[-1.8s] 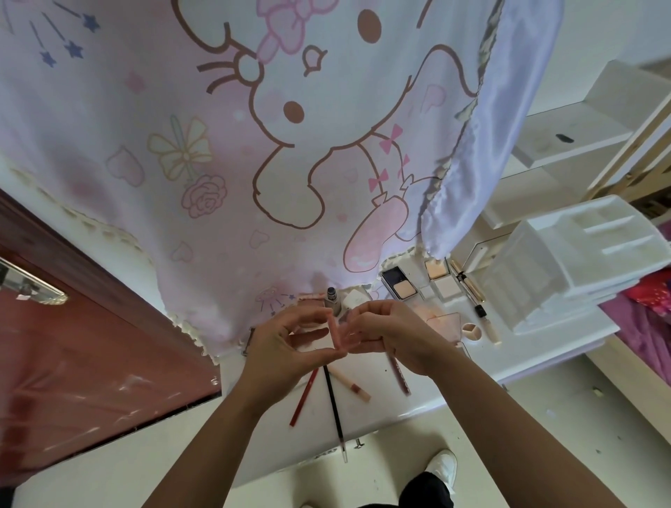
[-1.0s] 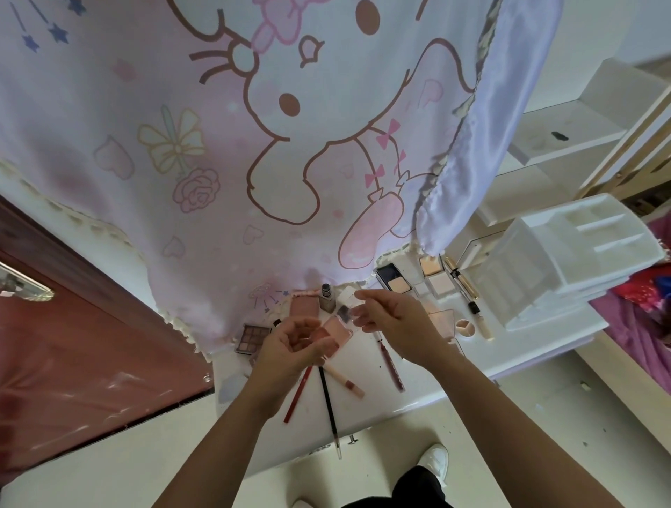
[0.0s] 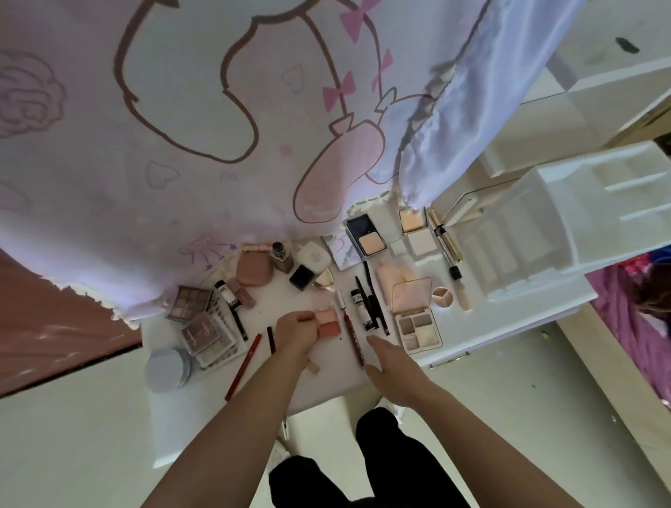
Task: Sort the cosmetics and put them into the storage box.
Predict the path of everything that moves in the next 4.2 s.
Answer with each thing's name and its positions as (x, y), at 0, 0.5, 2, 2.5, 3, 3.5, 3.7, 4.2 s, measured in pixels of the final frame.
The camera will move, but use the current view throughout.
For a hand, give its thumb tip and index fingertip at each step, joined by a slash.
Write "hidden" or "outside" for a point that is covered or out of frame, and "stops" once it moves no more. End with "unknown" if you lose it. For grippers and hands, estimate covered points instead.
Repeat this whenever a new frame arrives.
long black makeup pencil: (272, 340) (272, 340) (207, 333) (170, 338) (195, 344) (286, 344) (289, 339) (277, 335)
left hand: (318, 320)/(316, 312) (277, 331)/(278, 325) (170, 303)/(186, 301) (152, 313)/(177, 320) (201, 325)/(209, 325) (275, 347)/(292, 330) (288, 361)/(283, 347) (277, 353)/(280, 339)
right hand: (368, 362)/(368, 333) (365, 359)/(369, 328) (265, 344)/(254, 381) (304, 333)/(322, 373) (325, 360)/(320, 364) (352, 362)/(348, 365) (334, 355)/(334, 353) (320, 364)/(319, 355)

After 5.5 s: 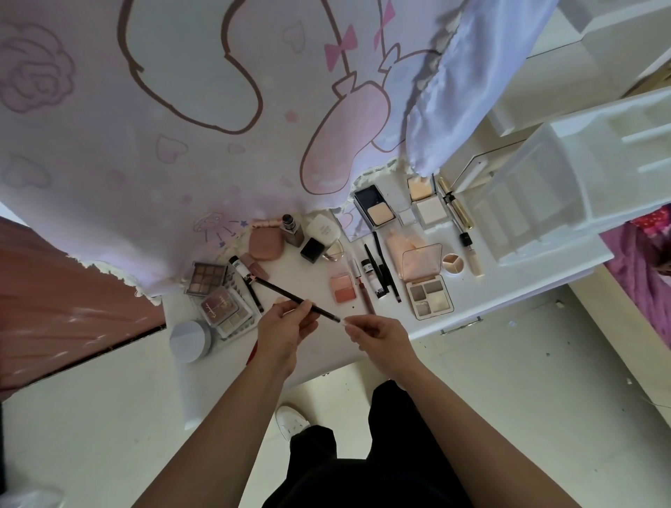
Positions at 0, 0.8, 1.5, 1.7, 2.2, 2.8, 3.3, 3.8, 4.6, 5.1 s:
long black makeup pencil: (297, 300) (320, 307) (329, 328) stops
slim peach cosmetic tube: (311, 334) (311, 334) (311, 334) (266, 322) (180, 335) (117, 332) (114, 348) (108, 346) (125, 328) (238, 326)
left hand: (308, 304)/(308, 305) (326, 314)/(319, 315) (244, 363)/(239, 367) (230, 367)/(225, 373) (200, 290)/(223, 294) (185, 275)/(198, 282) (172, 281)/(189, 285) (164, 278)/(179, 289) (160, 276)/(184, 281) (248, 324)/(252, 314)
right hand: (348, 327)/(345, 321) (360, 307)/(360, 305) (291, 345)/(305, 331) (280, 342)/(295, 338) (254, 321)/(247, 318) (230, 303)/(241, 281) (234, 305)/(226, 309) (232, 314)/(235, 297) (233, 312)/(243, 298) (282, 280)/(289, 278)

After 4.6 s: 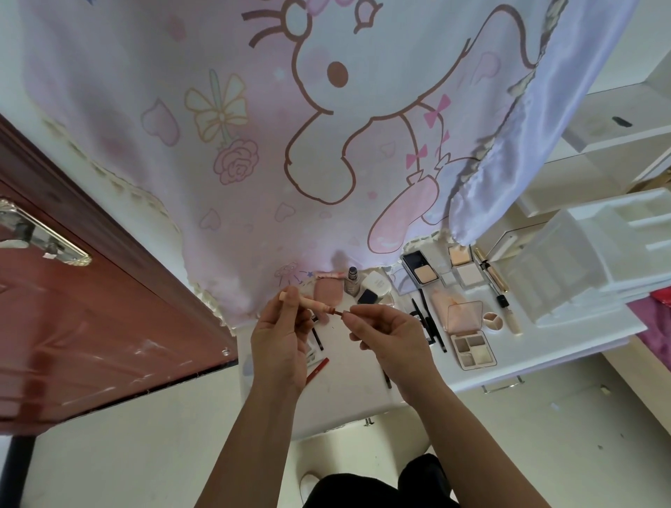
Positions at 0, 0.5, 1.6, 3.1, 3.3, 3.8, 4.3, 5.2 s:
slim peach cosmetic tube: (311, 304) (351, 328) (369, 342) hidden (372, 359) stops
red eyeliner pen: (317, 370) (317, 370) (317, 370) (305, 313) (308, 312) (322, 311) (328, 305) (385, 277)
small red pen cap: hidden hidden hidden (265, 302) (268, 303) (287, 293) (263, 293) (321, 305)
left hand: (296, 290)/(307, 296) (341, 337)/(342, 332) (376, 361)/(370, 368) (288, 304)/(296, 300) (292, 305)/(296, 300) (275, 288)/(292, 281) (256, 284)/(267, 287) (316, 312)/(319, 302)
right hand: (345, 318)/(349, 311) (370, 305)/(371, 306) (414, 394)/(407, 361) (332, 303)/(325, 339) (333, 306)/(328, 336) (344, 308)/(343, 346) (344, 314)/(339, 326) (377, 279)/(365, 277)

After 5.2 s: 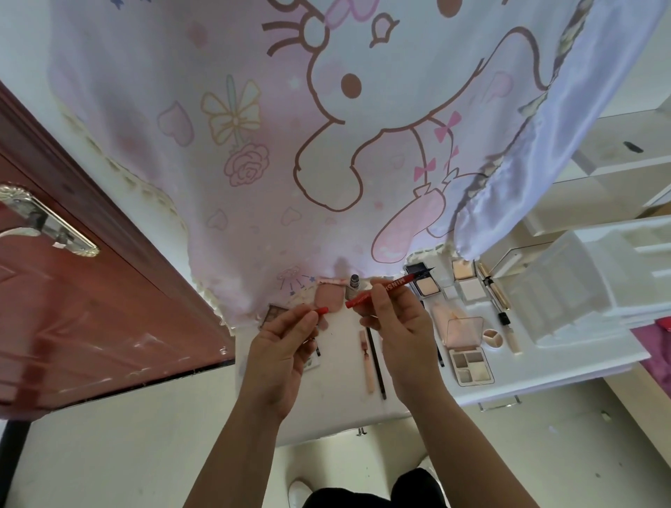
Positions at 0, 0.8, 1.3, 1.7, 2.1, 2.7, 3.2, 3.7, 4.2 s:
red eyeliner pen: (386, 288) (381, 294) (351, 313) (352, 321) (360, 326) (385, 361) (510, 356) (527, 348) (508, 344)
small red pen cap: (321, 311) (336, 311) (310, 300) (315, 300) (331, 309) (366, 344) (479, 329) (496, 320) (486, 322)
left hand: (315, 318)/(319, 309) (330, 323)/(333, 311) (303, 303)/(305, 288) (309, 302)/(309, 290) (326, 310)/(325, 296) (362, 344)/(361, 335) (475, 323)/(473, 319) (490, 309)/(493, 310) (483, 311)/(485, 314)
right hand: (378, 289)/(365, 287) (371, 295)/(359, 294) (367, 310)/(356, 329) (366, 319)/(364, 344) (364, 324)/(358, 325) (400, 374)/(394, 370) (518, 362)/(514, 360) (535, 349)/(531, 349) (514, 343)/(514, 345)

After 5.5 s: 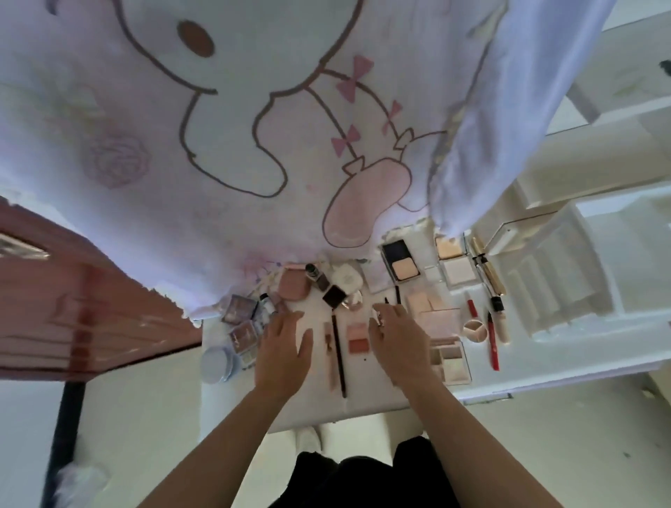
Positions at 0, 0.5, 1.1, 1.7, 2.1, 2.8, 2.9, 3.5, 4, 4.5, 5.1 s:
four-shade red eyeshadow palette: (244, 336) (244, 336) (245, 341) (167, 343) (165, 364) (163, 362) (166, 358) (140, 374) (147, 371) (138, 392) (171, 373)
left hand: (308, 333)/(302, 318) (223, 379)/(213, 352) (221, 378)/(212, 351) (154, 365)/(192, 322) (159, 382)/(193, 344) (175, 328)/(209, 340) (180, 329)/(210, 340) (147, 355)/(203, 344) (180, 336)/(211, 344) (155, 373)/(214, 361) (199, 341)/(227, 350)
right hand: (371, 319)/(372, 306) (256, 352)/(254, 330) (233, 361)/(252, 330) (176, 375)/(197, 327) (174, 394)/(192, 353) (154, 391)/(183, 315) (159, 381)/(179, 328) (163, 390)/(159, 363) (158, 382)/(166, 356) (178, 375)/(185, 354) (231, 315)/(233, 308)

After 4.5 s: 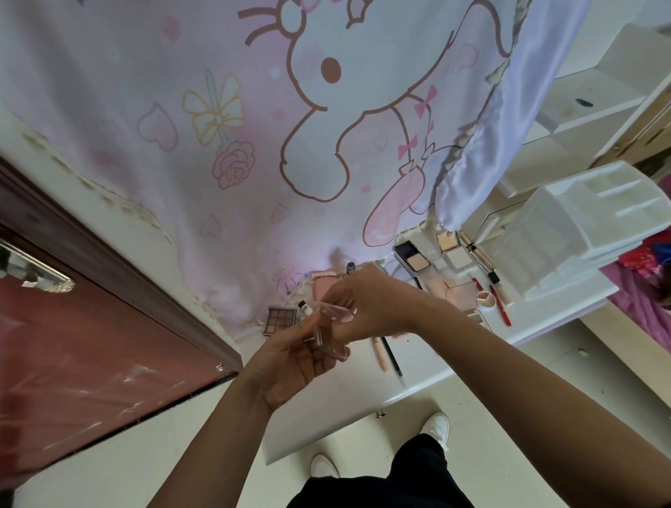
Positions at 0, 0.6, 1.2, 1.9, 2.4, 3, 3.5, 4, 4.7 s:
four-shade red eyeshadow palette: (328, 333) (324, 331) (374, 356) (422, 347) (408, 351) stops
pale nine-shade eyeshadow palette: (302, 358) (302, 358) (302, 358) (302, 358) (302, 358) (297, 354) (319, 315) (310, 311) (304, 322)
left hand: (327, 322)/(344, 324) (314, 316)/(331, 326) (363, 366)/(365, 362) (403, 361)/(411, 364) (340, 359)/(338, 352) (280, 408)/(269, 376) (297, 315)/(301, 319) (308, 312)/(309, 302) (289, 315)/(304, 308)
right hand: (331, 331)/(323, 319) (351, 282)/(346, 280) (392, 353)/(386, 349) (432, 356)/(424, 348) (399, 349)/(393, 339) (316, 356)/(304, 350) (316, 330)/(323, 315) (315, 321)/(312, 303) (361, 290)/(348, 292)

